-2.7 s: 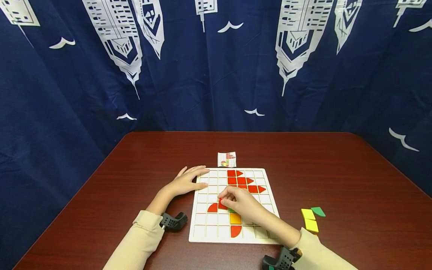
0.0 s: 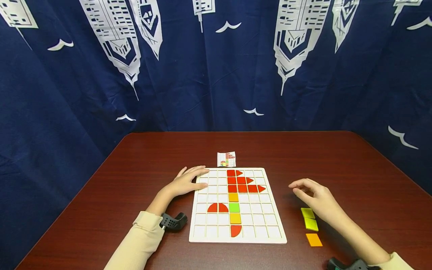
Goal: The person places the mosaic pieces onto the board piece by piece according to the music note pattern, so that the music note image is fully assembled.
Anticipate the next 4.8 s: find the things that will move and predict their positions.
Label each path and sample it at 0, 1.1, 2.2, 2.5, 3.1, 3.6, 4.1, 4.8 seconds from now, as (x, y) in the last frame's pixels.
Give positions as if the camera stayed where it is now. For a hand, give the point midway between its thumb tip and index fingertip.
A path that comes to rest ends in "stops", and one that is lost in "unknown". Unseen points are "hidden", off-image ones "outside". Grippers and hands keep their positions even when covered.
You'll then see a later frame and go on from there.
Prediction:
yellow square tile: (308, 213) (307, 212) (302, 207) (297, 197) (281, 196) (249, 204) (226, 222) (224, 230)
right hand: (295, 189) (309, 212) (303, 206) (297, 196) (283, 195) (250, 202) (227, 220) (227, 229)

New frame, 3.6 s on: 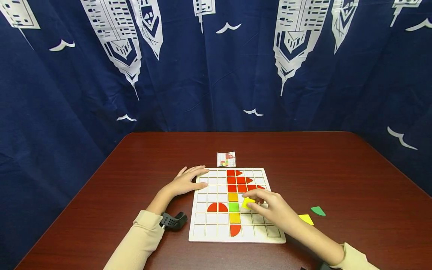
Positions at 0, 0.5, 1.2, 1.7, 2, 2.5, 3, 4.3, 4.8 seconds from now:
yellow square tile: (248, 203) (226, 222) (223, 230) stops
yellow square tile: (306, 220) (306, 220) (306, 220) (306, 220) (306, 220) (306, 220) (306, 220) (303, 216) (302, 211)
right hand: (249, 201) (227, 220) (226, 229) (228, 226) (234, 219) (263, 207) (292, 203) (305, 217) (302, 209)

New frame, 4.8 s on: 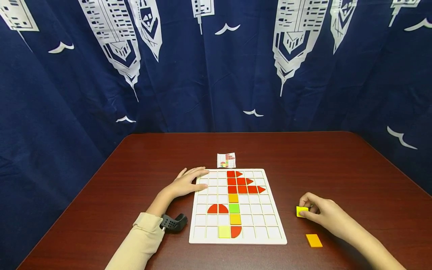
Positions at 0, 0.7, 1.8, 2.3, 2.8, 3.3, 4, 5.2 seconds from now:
yellow square tile: (302, 211) (268, 202) (222, 217) stops
right hand: (303, 210) (271, 201) (226, 215) (229, 217) (228, 221) (236, 214) (289, 211) (317, 234)

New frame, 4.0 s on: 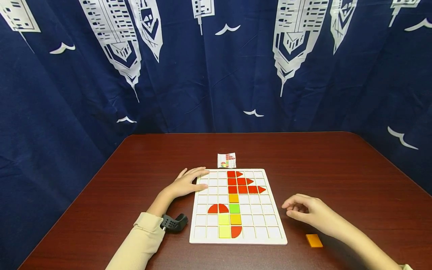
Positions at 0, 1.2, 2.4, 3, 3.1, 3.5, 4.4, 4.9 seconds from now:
orange square tile: (314, 241) (311, 235) (295, 224) (262, 199) (255, 196) (226, 199) (212, 217) (211, 220)
right hand: (289, 211) (316, 234) (300, 222) (265, 198) (257, 195) (229, 198) (217, 215) (217, 217)

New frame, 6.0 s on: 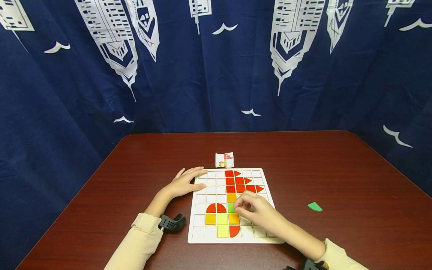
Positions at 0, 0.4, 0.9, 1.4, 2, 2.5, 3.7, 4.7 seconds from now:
green quarter-circle tile: (315, 206) (315, 206) (315, 206) (314, 206) (317, 205) (308, 202) (232, 206) (212, 230)
right hand: (239, 209) (271, 201) (312, 194) (317, 205) (319, 208) (306, 203) (236, 203) (214, 226)

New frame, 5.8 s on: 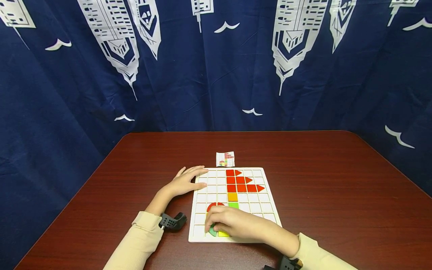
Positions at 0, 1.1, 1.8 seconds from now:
right hand: (215, 231) (213, 232) (233, 193)

